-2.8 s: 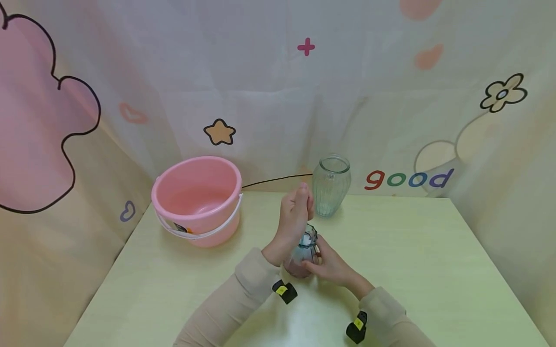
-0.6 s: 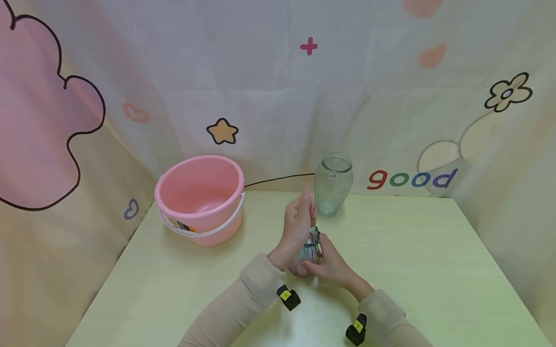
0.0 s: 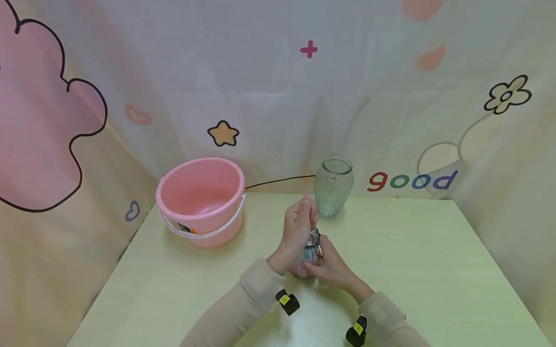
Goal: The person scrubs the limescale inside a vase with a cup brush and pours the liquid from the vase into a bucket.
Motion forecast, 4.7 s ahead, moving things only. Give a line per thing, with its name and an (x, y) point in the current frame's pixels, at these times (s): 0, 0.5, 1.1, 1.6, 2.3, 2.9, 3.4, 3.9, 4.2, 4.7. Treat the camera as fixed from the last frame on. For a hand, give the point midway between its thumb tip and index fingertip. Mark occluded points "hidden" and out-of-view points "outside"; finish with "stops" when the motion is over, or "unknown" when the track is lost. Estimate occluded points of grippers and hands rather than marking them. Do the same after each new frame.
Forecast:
left hand: (309, 206) (308, 198) (312, 195) (311, 204) (312, 211) (309, 208) (306, 197) (310, 201) (312, 206) (311, 207)

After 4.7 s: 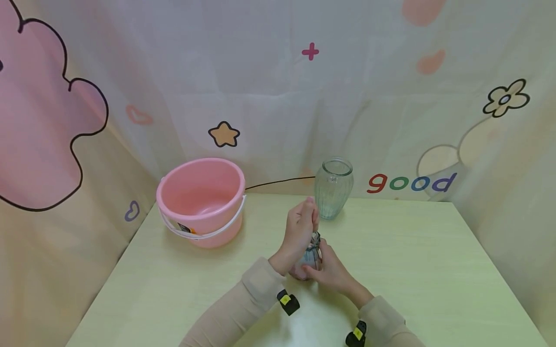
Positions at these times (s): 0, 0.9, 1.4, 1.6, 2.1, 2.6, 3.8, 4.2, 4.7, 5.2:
left hand: (312, 208) (306, 195) (307, 201) (310, 205) (310, 207) (313, 201) (312, 207) (311, 206) (313, 200) (312, 193)

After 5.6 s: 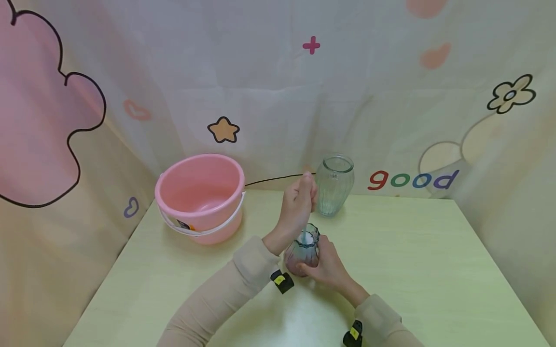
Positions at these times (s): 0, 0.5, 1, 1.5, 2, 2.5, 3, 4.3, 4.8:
cup brush with blue handle and white sponge head: (305, 228) (305, 225) (305, 222) (303, 214) (304, 213) (305, 214) (305, 213) (301, 175) (278, 161)
left hand: (310, 186) (310, 179) (311, 177) (306, 168) (308, 167) (311, 169) (312, 167) (295, 111) (279, 96)

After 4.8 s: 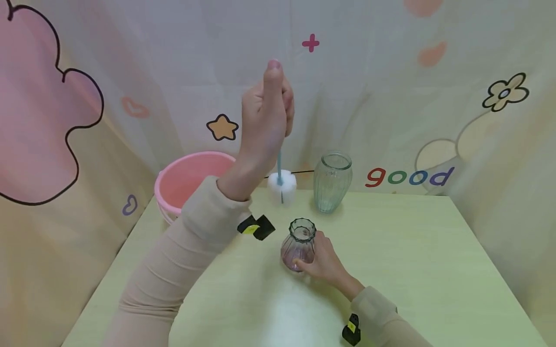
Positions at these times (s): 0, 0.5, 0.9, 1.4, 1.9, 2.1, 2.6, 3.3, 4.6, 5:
cup brush with blue handle and white sponge head: (280, 157) (261, 189) (253, 208) (249, 247) (248, 263) (248, 267) (249, 267) (249, 267) (251, 250) (251, 250)
left hand: (281, 94) (274, 132) (270, 156) (272, 178) (270, 195) (267, 196) (269, 204) (268, 210) (284, 199) (270, 184)

